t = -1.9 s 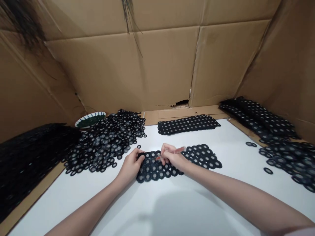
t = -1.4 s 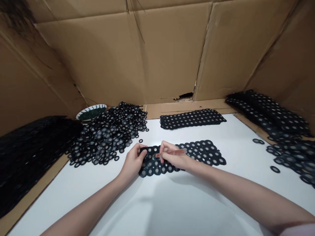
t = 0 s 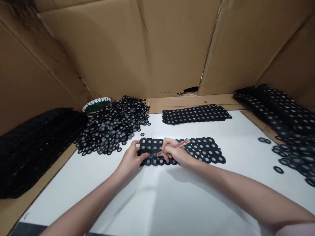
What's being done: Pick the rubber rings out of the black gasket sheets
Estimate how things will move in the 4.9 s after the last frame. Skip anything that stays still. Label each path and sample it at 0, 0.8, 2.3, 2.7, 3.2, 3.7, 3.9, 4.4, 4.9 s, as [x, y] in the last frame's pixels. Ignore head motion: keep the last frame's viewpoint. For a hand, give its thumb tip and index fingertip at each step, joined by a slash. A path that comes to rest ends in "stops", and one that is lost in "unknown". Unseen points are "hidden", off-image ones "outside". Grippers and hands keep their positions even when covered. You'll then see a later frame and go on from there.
black perforated rubber gasket sheet: [181, 151] [179, 152] [177, 152] [177, 152] [177, 152] [178, 152] [178, 152] [175, 155] [174, 155]
slim reddish picking tool: [172, 148] [171, 145] [168, 149] [164, 151] [167, 151] [171, 148] stops
left hand: [149, 153]/[144, 143] [149, 152]/[145, 144] [142, 145]/[143, 146] [143, 145]/[142, 144] [139, 162]/[146, 147] [139, 161]/[149, 149] [139, 161]/[147, 150] [146, 151]/[147, 151] [146, 154]/[147, 151]
right hand: [163, 153]/[163, 152] [165, 143]/[165, 143] [160, 147]/[162, 147] [156, 151]/[157, 151] [158, 149]/[159, 151] [161, 144]/[163, 148] [160, 147]/[163, 150] [162, 146]/[165, 150] [164, 148]/[162, 149]

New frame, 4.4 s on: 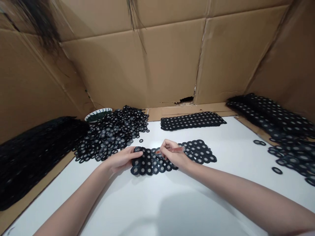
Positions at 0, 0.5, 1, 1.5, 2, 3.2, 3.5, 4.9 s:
slim reddish picking tool: [170, 151] [168, 151] [166, 151] [171, 148] [168, 154] [168, 156] [163, 161] [171, 154]
left hand: [145, 154]/[146, 154] [145, 157]/[146, 154] [146, 157]/[147, 154] [145, 157]/[148, 153] [145, 157]/[147, 154] [146, 158]/[146, 155] [145, 163]/[147, 155] [144, 156]/[144, 150]
right hand: [161, 148]/[163, 152] [162, 151]/[161, 152] [161, 150]/[160, 152] [163, 148]/[163, 149] [162, 153]/[161, 153] [161, 156]/[160, 158] [159, 160]/[157, 161] [165, 150]/[164, 151]

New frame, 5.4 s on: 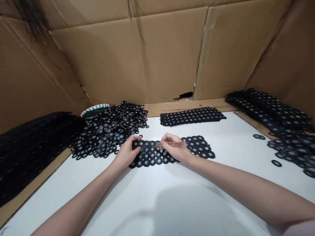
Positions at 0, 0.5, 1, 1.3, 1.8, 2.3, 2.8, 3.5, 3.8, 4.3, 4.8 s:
slim reddish picking tool: [171, 144] [169, 145] [170, 144] [171, 144] [171, 144] [172, 143] [168, 148] [170, 146] [168, 146] [163, 148] [169, 145]
left hand: [140, 147]/[142, 140] [146, 147]/[142, 148] [144, 147]/[143, 147] [143, 147]/[143, 144] [142, 147]/[144, 141] [142, 147]/[145, 140] [143, 149]/[147, 142] [142, 147]/[147, 141] [142, 148]/[148, 146] [146, 151]/[153, 147] [141, 148]/[147, 145]
right hand: [162, 142]/[162, 144] [164, 145]/[163, 144] [164, 145]/[164, 144] [164, 144]/[164, 144] [164, 144]/[164, 143] [164, 143]/[165, 142] [162, 147]/[161, 147] [159, 144]/[162, 145] [162, 146]/[160, 147] [157, 147]/[156, 145] [163, 146]/[162, 144]

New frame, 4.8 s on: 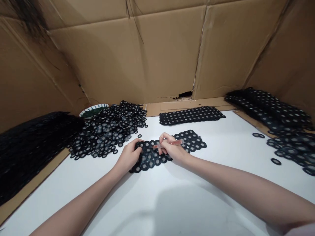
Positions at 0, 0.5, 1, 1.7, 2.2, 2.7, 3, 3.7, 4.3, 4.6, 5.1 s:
slim reddish picking tool: [168, 144] [169, 142] [168, 145] [165, 148] [167, 146] [164, 150] [164, 150] [164, 153] stops
right hand: [162, 146]/[161, 144] [162, 144]/[162, 143] [161, 147]/[160, 147] [159, 148]/[158, 147] [160, 150]/[159, 149] [159, 152]/[156, 153] [158, 152]/[157, 152] [159, 153]/[157, 154] stops

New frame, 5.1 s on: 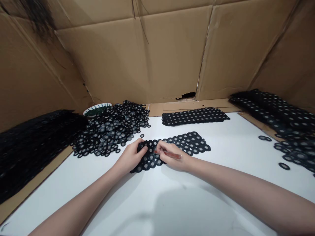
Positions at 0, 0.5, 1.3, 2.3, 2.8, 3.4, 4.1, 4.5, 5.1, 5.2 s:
slim reddish picking tool: [168, 154] [169, 154] [173, 147] [171, 148] [174, 145] [172, 151] [167, 163] [163, 158] [161, 159] [162, 162]
left hand: [147, 147]/[148, 148] [147, 146]/[148, 149] [146, 145]/[147, 149] [147, 143]/[148, 145] [145, 141]/[146, 142] [144, 140]/[146, 143] [144, 141]/[145, 141] [144, 152]/[146, 146] [143, 157]/[145, 149] [143, 156]/[145, 149]
right hand: [161, 155]/[160, 155] [162, 155]/[161, 155] [165, 151]/[164, 151] [164, 151]/[164, 152] [165, 149]/[165, 150] [163, 155]/[163, 155] [156, 159]/[154, 161] [153, 160]/[155, 159] [157, 159]/[155, 157] [157, 160]/[154, 159]

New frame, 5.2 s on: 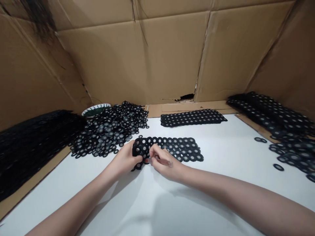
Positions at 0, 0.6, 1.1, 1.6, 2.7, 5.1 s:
slim reddish picking tool: [159, 162] [163, 155] [163, 156] [160, 158] [162, 157] hidden
left hand: [141, 157]/[143, 150] [138, 154]/[141, 147] [138, 154]/[141, 147] [139, 154]/[142, 147] [137, 151]/[140, 145] [132, 160]/[136, 156]
right hand: [154, 160]/[152, 159] [158, 154]/[159, 151] [155, 154]/[158, 152] [156, 157]/[158, 155] [155, 155]/[158, 153] unknown

